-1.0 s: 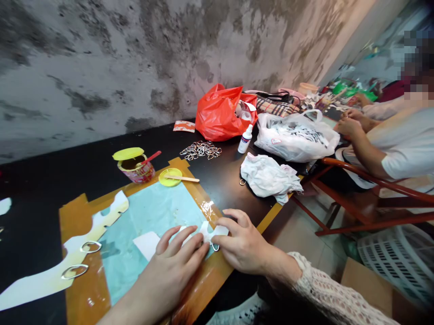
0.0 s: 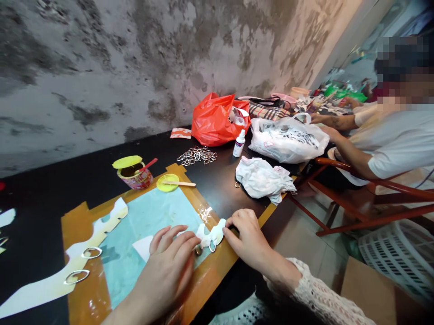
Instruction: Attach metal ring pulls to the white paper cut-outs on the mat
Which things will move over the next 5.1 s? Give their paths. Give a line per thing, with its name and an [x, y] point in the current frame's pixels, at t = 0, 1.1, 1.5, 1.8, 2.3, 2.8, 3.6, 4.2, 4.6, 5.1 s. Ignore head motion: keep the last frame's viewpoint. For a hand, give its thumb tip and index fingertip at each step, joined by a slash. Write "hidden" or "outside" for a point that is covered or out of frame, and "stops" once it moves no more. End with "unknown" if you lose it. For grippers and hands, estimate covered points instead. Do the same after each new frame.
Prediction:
white paper cut-out with metal rings: [198, 237] [173, 247] [172, 248] [173, 247] [174, 247] [175, 245] [177, 245] [178, 246] [177, 245] [178, 249]
left hand: [189, 253]/[201, 242] [182, 207]/[178, 212] [179, 206]/[176, 215] [177, 207]/[175, 218] [181, 210]/[179, 219] [180, 209]/[178, 218] [181, 210]/[178, 220] [182, 210]/[168, 229] [179, 207]/[171, 223] [182, 210]/[173, 228]
right hand: [226, 229]/[227, 230] [183, 202]/[181, 200] [186, 202]/[186, 200] [183, 208]/[183, 208] [184, 208]/[186, 209] [185, 207]/[187, 209] [186, 210]/[189, 210] [185, 210]/[193, 202] [184, 205]/[186, 208] [184, 213]/[188, 215]

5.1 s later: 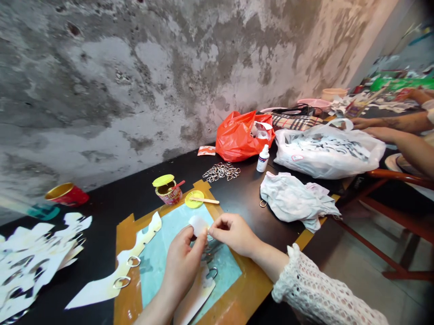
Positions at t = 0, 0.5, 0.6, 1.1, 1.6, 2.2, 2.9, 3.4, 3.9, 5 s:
white paper cut-out with metal rings: [203, 271] [202, 270] [202, 269] [208, 257] [214, 256] [186, 272] [179, 277] [178, 259] [182, 255] [184, 258]
left hand: [207, 229]/[199, 247] [207, 228]/[202, 243] [205, 227]/[202, 240] [201, 222]/[200, 232] [185, 231]/[190, 231] [175, 264]/[175, 264] [176, 280]/[171, 266] [171, 253]/[171, 252] [174, 251]/[177, 250] [178, 251]/[180, 251]
right hand: [209, 232]/[212, 234] [210, 227]/[215, 236] [211, 220]/[212, 233] [214, 212]/[216, 214] [203, 223]/[210, 227] [192, 261]/[195, 263] [185, 262]/[186, 265] [176, 254]/[182, 247] [176, 253]/[179, 247] [180, 251]/[178, 251]

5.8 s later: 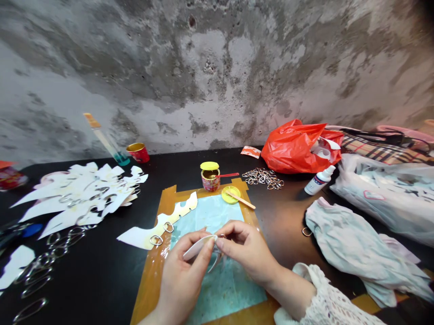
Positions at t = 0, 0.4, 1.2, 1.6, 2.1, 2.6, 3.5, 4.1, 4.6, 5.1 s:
white paper cut-out with metal rings: [217, 247] [218, 250] [220, 245] [218, 245] [219, 243] [224, 264] [215, 243] [216, 243] [217, 243] [218, 246]
left hand: [213, 240]/[210, 240] [215, 244]/[213, 242] [213, 237]/[210, 232] [209, 232]/[202, 216] [206, 234]/[207, 217] [215, 258]/[214, 252] [210, 241]/[209, 239] [211, 241]/[210, 238] [213, 243]/[212, 242] [213, 248]/[214, 246]
right hand: [215, 242]/[217, 240] [216, 243]/[220, 243] [219, 232]/[216, 231] [219, 232]/[220, 209] [222, 238]/[216, 211] [221, 253]/[198, 240] [214, 242]/[216, 242] [216, 238]/[217, 243] [216, 240]/[219, 242] [218, 243]/[216, 223]

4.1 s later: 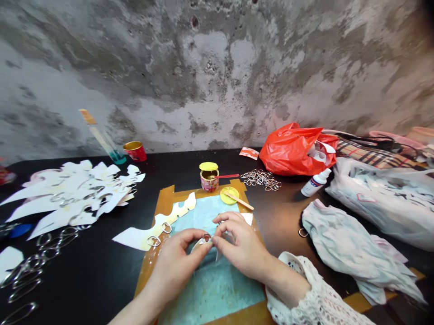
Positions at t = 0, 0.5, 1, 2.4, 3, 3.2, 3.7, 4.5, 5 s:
white paper cut-out with metal rings: [216, 244] [216, 244] [217, 247] [220, 244] [217, 245] [214, 245] [212, 243] [217, 240] [224, 240]
left hand: [210, 242]/[209, 238] [213, 243]/[211, 243] [212, 249]/[212, 247] [217, 239]/[207, 232] [208, 231]/[206, 242] [207, 231]/[206, 243] [205, 231]/[205, 242] [214, 236]/[209, 237] [209, 249]/[201, 233]
right hand: [215, 239]/[216, 243] [215, 241]/[218, 243] [217, 244]/[216, 224] [221, 231]/[221, 238] [220, 233]/[219, 238] [218, 234]/[216, 238] [219, 232]/[216, 237] [220, 225]/[209, 226] [261, 224]/[254, 210]

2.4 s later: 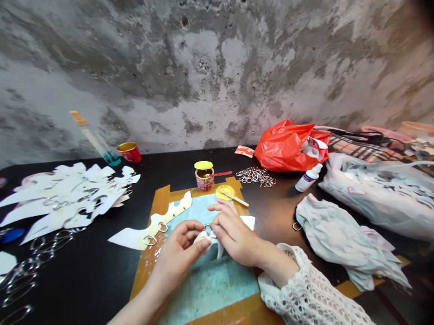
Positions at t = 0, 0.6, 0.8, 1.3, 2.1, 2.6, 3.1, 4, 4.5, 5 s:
white paper cut-out with metal rings: [214, 240] [212, 242] [209, 242] [207, 240] [212, 236] [219, 236] [232, 254] [231, 272] [228, 270] [226, 272]
left hand: [211, 235]/[202, 230] [202, 228]/[201, 240] [202, 229]/[201, 240] [200, 228]/[200, 239] [208, 233]/[204, 234] [204, 246]/[196, 231] [210, 266]/[206, 243] [220, 306]/[225, 292] [212, 309]/[223, 288] [212, 308]/[222, 292]
right hand: [215, 227]/[215, 235] [214, 230]/[213, 234] [213, 231]/[211, 235] [213, 229]/[211, 234] [215, 222]/[204, 224] [255, 220]/[248, 207] [270, 231]/[258, 217] [237, 285]/[232, 288] [235, 293]/[225, 289] [234, 311]/[235, 300]

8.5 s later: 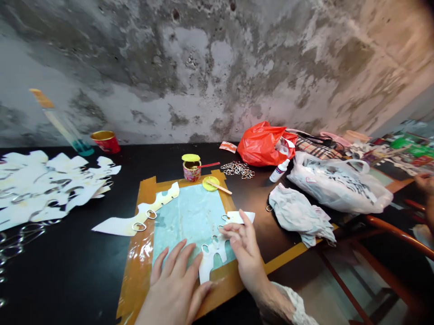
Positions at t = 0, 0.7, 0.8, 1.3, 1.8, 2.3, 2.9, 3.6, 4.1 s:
white paper cut-out with metal rings: [218, 242] [220, 239] [220, 239] [218, 246] [219, 241] [220, 245] [217, 247] [227, 255] [224, 251]
left hand: [210, 280]/[205, 257] [204, 284]/[208, 258] [205, 282]/[208, 259] [205, 279]/[206, 260] [203, 280]/[207, 259] [203, 259]/[195, 253] [203, 265]/[204, 266] [214, 288]/[223, 280] [219, 266]/[213, 265]
right hand: [233, 238]/[240, 213] [221, 270]/[219, 242] [218, 273]/[215, 246] [232, 239]/[238, 213] [220, 265]/[219, 236] [231, 232]/[215, 221] [223, 237]/[208, 231] [233, 261]/[223, 257] [231, 253]/[223, 249]

